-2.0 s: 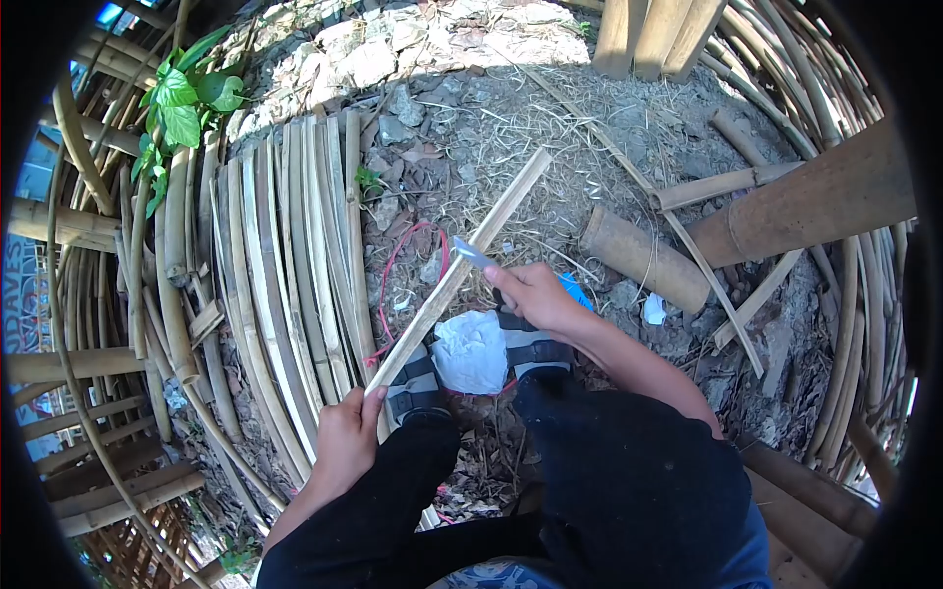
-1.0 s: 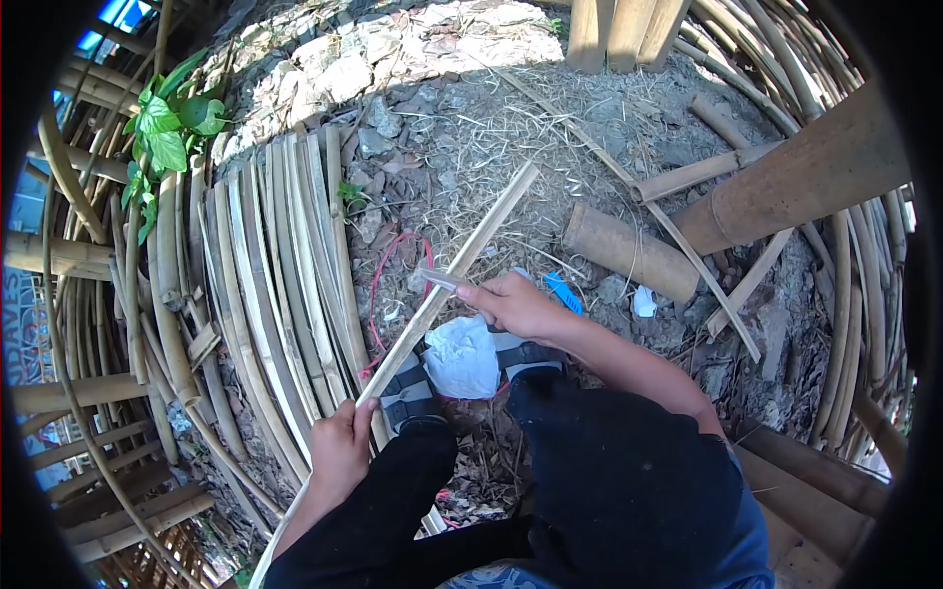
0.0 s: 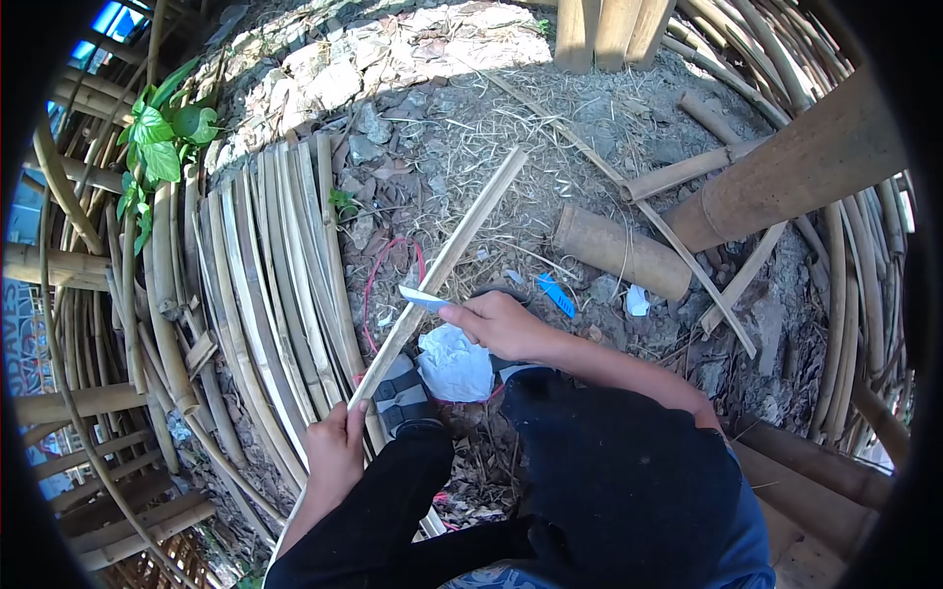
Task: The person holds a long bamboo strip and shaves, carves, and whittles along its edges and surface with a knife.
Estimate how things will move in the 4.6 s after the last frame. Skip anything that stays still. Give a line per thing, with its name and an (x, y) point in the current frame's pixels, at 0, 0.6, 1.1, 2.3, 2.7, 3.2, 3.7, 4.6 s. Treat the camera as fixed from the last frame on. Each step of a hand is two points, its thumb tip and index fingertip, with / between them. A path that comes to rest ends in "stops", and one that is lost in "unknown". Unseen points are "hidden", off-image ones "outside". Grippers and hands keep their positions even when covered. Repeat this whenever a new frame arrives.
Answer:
long bamboo strip: (404, 330) (407, 336) (406, 341) (422, 337) (430, 341) (429, 358) (419, 342) (430, 329)
knife with green handle: (438, 305) (453, 292) (456, 288) (503, 220) (519, 229) (519, 220) (491, 240) (423, 369)
left hand: (362, 404)/(352, 431) (364, 408)/(365, 441) (368, 415)/(373, 453) (370, 428)/(374, 467) (372, 429)/(377, 467) (387, 406)/(393, 442) (410, 376)/(419, 391) (391, 382)/(402, 398)
right hand: (444, 310)/(474, 340) (457, 297)/(489, 328) (461, 292)/(493, 321) (506, 228)/(527, 260) (506, 242)/(513, 270) (485, 241)/(500, 248) (469, 259)/(473, 276) (435, 371)/(470, 375)

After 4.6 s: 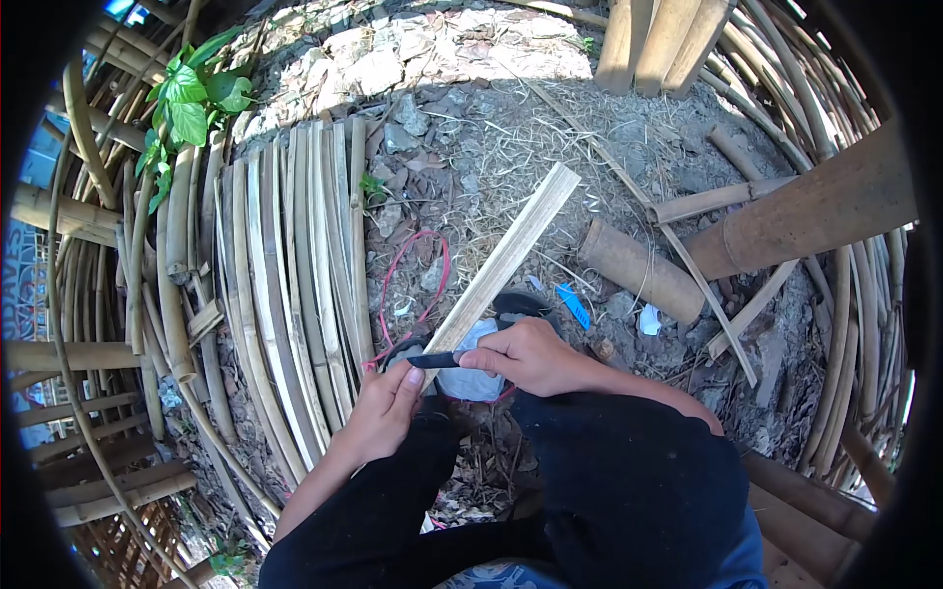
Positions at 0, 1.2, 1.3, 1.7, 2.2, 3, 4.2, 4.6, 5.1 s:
long bamboo strip: (461, 321) (456, 334) (453, 340) (450, 337) (438, 337) (437, 337) (442, 343) (454, 347) (433, 336)
knife with green handle: (451, 359) (464, 345) (472, 330) (535, 237) (446, 357) (502, 261) (500, 277) (565, 198) (441, 352)
left hand: (417, 370)/(424, 387) (407, 385)/(409, 419) (405, 388)/(408, 423) (400, 393)/(405, 425) (397, 376)/(403, 414) (399, 380)/(403, 416) (401, 386)/(400, 424) (399, 394)/(398, 433) (397, 382)/(396, 422)
right hand: (465, 362)/(495, 371) (471, 350)/(499, 377) (477, 341)/(505, 371) (541, 239)/(549, 278) (457, 366)/(489, 392) (510, 269)/(526, 306) (512, 277)/(536, 311) (566, 204)/(577, 246) (451, 357)/(482, 379)

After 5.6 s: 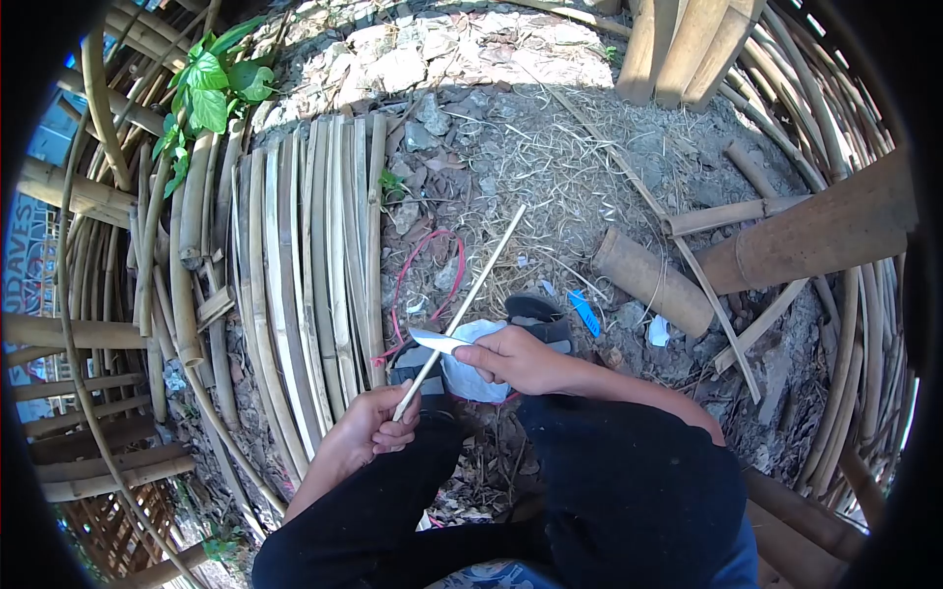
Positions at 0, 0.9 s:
knife with green handle: (451, 346) (478, 308)
right hand: (461, 344)/(489, 375) (488, 311)/(516, 347)

